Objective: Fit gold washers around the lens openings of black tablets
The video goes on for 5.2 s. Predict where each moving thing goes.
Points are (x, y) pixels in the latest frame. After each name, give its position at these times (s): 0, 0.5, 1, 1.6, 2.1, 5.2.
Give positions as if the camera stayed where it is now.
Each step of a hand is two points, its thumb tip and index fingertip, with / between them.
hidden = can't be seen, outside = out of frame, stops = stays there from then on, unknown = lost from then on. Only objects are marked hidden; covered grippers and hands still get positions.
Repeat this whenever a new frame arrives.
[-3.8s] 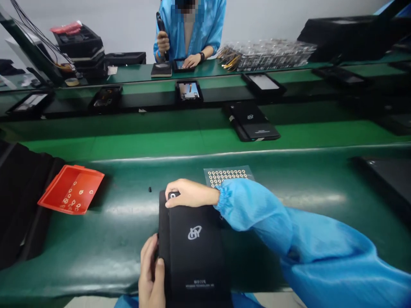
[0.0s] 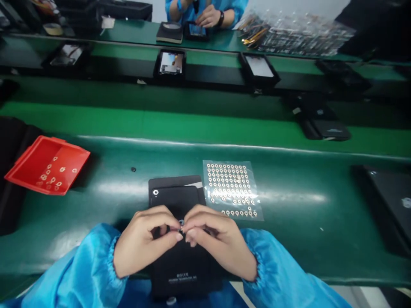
small gold-backed lens washer: (182, 230) (160, 240) (160, 189) (160, 194) (160, 195) hidden
left hand: (179, 230)/(183, 234) (156, 238)/(158, 247) (119, 195)/(120, 190) (145, 204)/(157, 196) (144, 212)/(161, 200) unknown
right hand: (187, 230)/(182, 233) (158, 237)/(155, 247) (164, 186)/(162, 192) (168, 195)/(160, 185) (185, 222)/(177, 212) unknown

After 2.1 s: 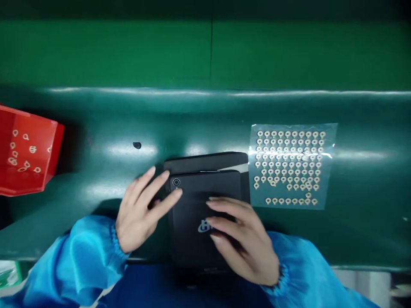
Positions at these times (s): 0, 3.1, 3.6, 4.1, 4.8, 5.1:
black tablet with logo: hidden hidden (134, 66) (177, 114) (327, 281) (207, 214)
black foam tray: hidden hidden (115, 68) (145, 87) (198, 199) (199, 202)

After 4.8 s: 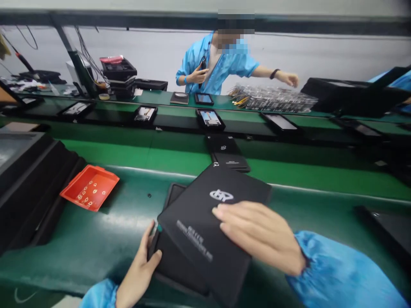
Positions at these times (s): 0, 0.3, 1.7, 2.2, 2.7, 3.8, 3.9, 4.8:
black tablet with logo: (212, 224) (190, 245) (194, 242) stops
black foam tray: (186, 241) (187, 246) (195, 245) stops
left hand: (158, 243)/(152, 220) (149, 264)/(157, 250) (172, 205)/(174, 203) (168, 194)/(173, 194) (170, 203)/(174, 202) (177, 203)/(183, 193) (179, 204)/(183, 197) (180, 203)/(181, 202)
right hand: (235, 233)/(218, 234) (202, 261)/(198, 263) outside/(159, 284) (164, 284)/(162, 282) (160, 285)/(162, 252) (177, 260)/(177, 233) (177, 259)/(177, 232) (179, 253)/(178, 228)

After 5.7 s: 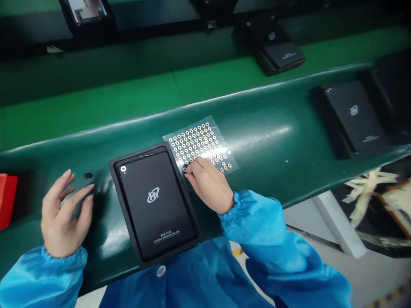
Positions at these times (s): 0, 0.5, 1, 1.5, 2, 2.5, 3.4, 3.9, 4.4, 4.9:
small gold-backed lens washer: (186, 172) (157, 221) (144, 263) (133, 250) (93, 231) (120, 173) (128, 172) (127, 171) stops
left hand: (93, 199)/(92, 187) (151, 227)/(157, 227) (139, 264)/(143, 265) (126, 254)/(129, 263) (4, 230)/(5, 241) (109, 191)/(124, 178) (108, 187)/(127, 171) (121, 167)/(124, 169) (119, 166)/(122, 168) (124, 166)/(125, 167)
right hand: (190, 171)/(188, 176) (164, 219)/(159, 227) (141, 256)/(138, 267) (125, 251)/(127, 258) (91, 225)/(92, 233) (123, 165)/(121, 172) (149, 198)/(139, 195) (143, 189)/(136, 189) (143, 188)/(137, 191) (143, 188)/(138, 192)

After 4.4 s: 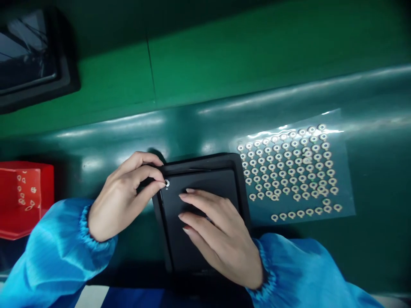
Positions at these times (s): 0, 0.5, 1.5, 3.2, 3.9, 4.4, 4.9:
black tablet with logo: (202, 221) (202, 221) (203, 274) outside stops
black foam tray: (203, 218) (203, 218) (205, 260) outside stops
black tablet with logo: (24, 50) (24, 50) (24, 50) outside (199, 255) (198, 247) (198, 247)
black foam tray: (33, 60) (33, 60) (33, 60) (111, 73) (192, 221) (198, 236) (198, 236)
left hand: (159, 180)/(163, 182) (164, 180)/(166, 181) (145, 229)/(142, 212) outside outside/(152, 220) (117, 209)/(109, 190) (146, 224)/(148, 221)
right hand: (191, 220)/(181, 219) (191, 220)/(182, 221) (259, 281)/(273, 232) outside/(122, 3) unknown

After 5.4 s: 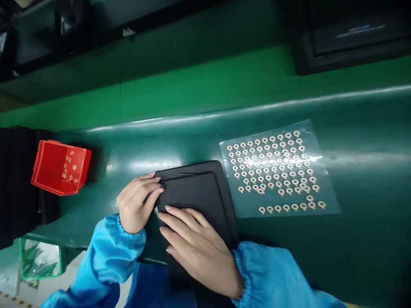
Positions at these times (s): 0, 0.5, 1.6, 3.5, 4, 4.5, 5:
small gold-backed lens washer: (262, 210) (262, 210) (267, 205) (151, 262) (166, 184) (165, 183) hidden
left hand: (157, 189)/(159, 187) (157, 187)/(160, 186) (133, 162)/(134, 159) (139, 248)/(139, 255) (136, 200)/(150, 193) (149, 196)/(165, 190) (151, 192)/(169, 184)
right hand: (164, 246)/(162, 232) (163, 246)/(163, 231) (279, 211)/(267, 206) (134, 285)/(140, 287) (164, 182)/(163, 188) (162, 180)/(159, 181) (188, 219)/(175, 211)

